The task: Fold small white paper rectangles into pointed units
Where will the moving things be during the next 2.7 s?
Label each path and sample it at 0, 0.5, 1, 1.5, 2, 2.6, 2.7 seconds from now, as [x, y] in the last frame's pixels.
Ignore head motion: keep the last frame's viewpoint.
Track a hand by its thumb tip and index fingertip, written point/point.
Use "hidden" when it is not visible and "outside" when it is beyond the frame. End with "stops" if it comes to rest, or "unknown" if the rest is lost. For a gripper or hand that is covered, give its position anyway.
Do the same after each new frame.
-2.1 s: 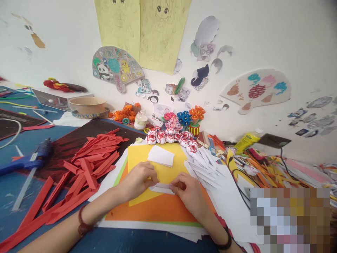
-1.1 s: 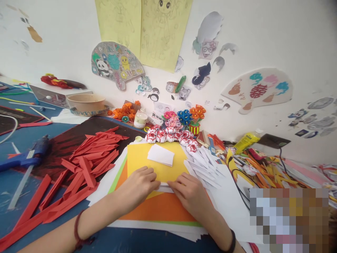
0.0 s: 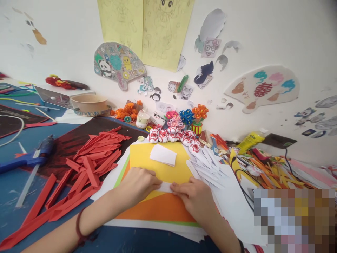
left hand: [158, 183]/[154, 189] [158, 183]/[159, 183] [158, 183]/[159, 184] [159, 183]/[154, 190] [160, 187]/[156, 192] [165, 185]/[162, 191] [163, 183]/[161, 191]
right hand: [176, 187]/[171, 191] [177, 186]/[172, 187] [174, 184]/[173, 189] [181, 187]/[175, 192] [175, 192]/[175, 193] [173, 189]/[176, 198] [173, 189]/[175, 197]

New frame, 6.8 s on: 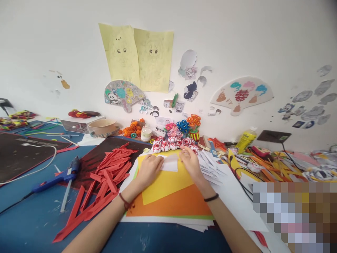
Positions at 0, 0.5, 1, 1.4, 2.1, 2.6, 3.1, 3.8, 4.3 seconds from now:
white paper rectangle: [169, 163] [169, 165] [173, 164] [174, 163] [169, 171] [168, 174] [169, 174] [169, 180] [172, 184]
left hand: [162, 161]/[163, 164] [163, 164]/[165, 162] [166, 170]/[173, 163] [168, 171]/[174, 164] [170, 164]/[171, 167] [170, 165]/[170, 170] [171, 166]/[169, 171] [171, 165]/[170, 174] [170, 164]/[166, 175]
right hand: [180, 152]/[180, 148] [171, 163]/[170, 171] [176, 160]/[173, 168] [175, 162]/[171, 165] [173, 163]/[171, 172] [174, 163]/[173, 169] [174, 163]/[173, 170] [173, 166]/[173, 173] [172, 168]/[172, 177]

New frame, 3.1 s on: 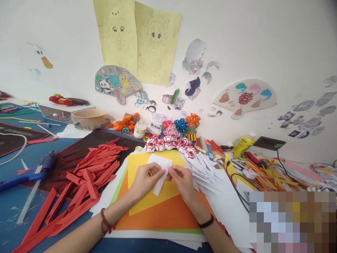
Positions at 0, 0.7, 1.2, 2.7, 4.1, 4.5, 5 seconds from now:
white paper rectangle: [162, 179] [161, 187] [165, 193] [167, 187] [176, 172] [174, 170] [172, 171]
left hand: [165, 170]/[162, 175] [166, 170]/[163, 179] [164, 168]/[158, 181] [170, 175]/[158, 184] [171, 179]/[163, 188] [166, 174]/[162, 185] [165, 170]/[164, 178]
right hand: [169, 167]/[167, 175] [168, 170]/[167, 178] [166, 174]/[166, 184] [171, 170]/[170, 178] [182, 161]/[182, 169] [182, 160]/[180, 169] [172, 166]/[168, 165]

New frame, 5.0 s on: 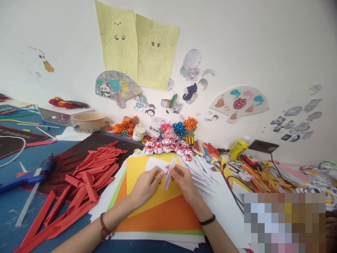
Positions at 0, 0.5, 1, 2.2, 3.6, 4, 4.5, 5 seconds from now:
white paper rectangle: [170, 174] [161, 180] [159, 186] [167, 177] [168, 187] [168, 188] stops
left hand: [163, 172]/[162, 180] [158, 167]/[157, 172] [157, 170]/[159, 168] [163, 167]/[162, 172] [163, 171]/[160, 174] [163, 170]/[161, 174] [160, 168]/[157, 177] [162, 172]/[159, 177]
right hand: [170, 168]/[166, 167] [163, 174]/[160, 177] [160, 176]/[157, 177] [165, 171]/[163, 172] [163, 175]/[164, 181] [164, 177]/[173, 185] [164, 176]/[170, 184] [166, 176]/[170, 185]

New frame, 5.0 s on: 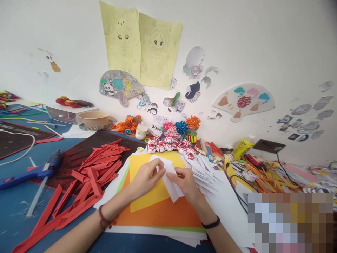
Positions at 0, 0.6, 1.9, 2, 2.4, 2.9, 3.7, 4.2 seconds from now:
white paper rectangle: [172, 185] [173, 163] [170, 159] [172, 159] [174, 160] stops
left hand: [165, 169]/[162, 174] [166, 167]/[159, 173] [163, 169]/[164, 171] [163, 167]/[164, 168] [165, 167]/[164, 173] [165, 168]/[161, 176] [166, 168]/[164, 177] [169, 171]/[167, 183]
right hand: [168, 173]/[172, 182] [167, 170]/[165, 174] [169, 170]/[167, 174] [169, 170]/[167, 172] [166, 171]/[165, 169] [165, 172]/[163, 173] [167, 171]/[166, 176] [169, 171]/[169, 175]

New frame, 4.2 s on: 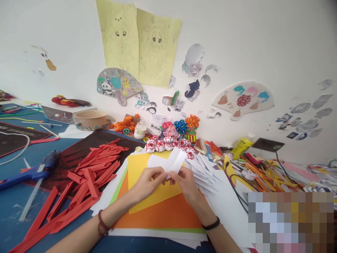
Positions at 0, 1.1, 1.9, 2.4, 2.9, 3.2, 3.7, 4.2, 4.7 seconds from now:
white paper rectangle: [175, 162] [174, 161] [175, 164] [169, 180] [164, 184] [166, 182] [165, 182] [167, 185] [169, 186]
left hand: [169, 171]/[166, 183] [167, 170]/[164, 177] [167, 171]/[163, 181] [163, 167]/[162, 174] [160, 170]/[163, 168] [159, 172]/[166, 165] [164, 166]/[164, 170] [164, 169]/[163, 173] [166, 171]/[163, 174]
right hand: [169, 171]/[169, 175] [169, 172]/[167, 176] [170, 169]/[170, 174] [166, 172]/[165, 176] [163, 173]/[165, 181] [164, 171]/[166, 180] [164, 174]/[169, 184] [164, 175]/[174, 185] [164, 176]/[172, 186]

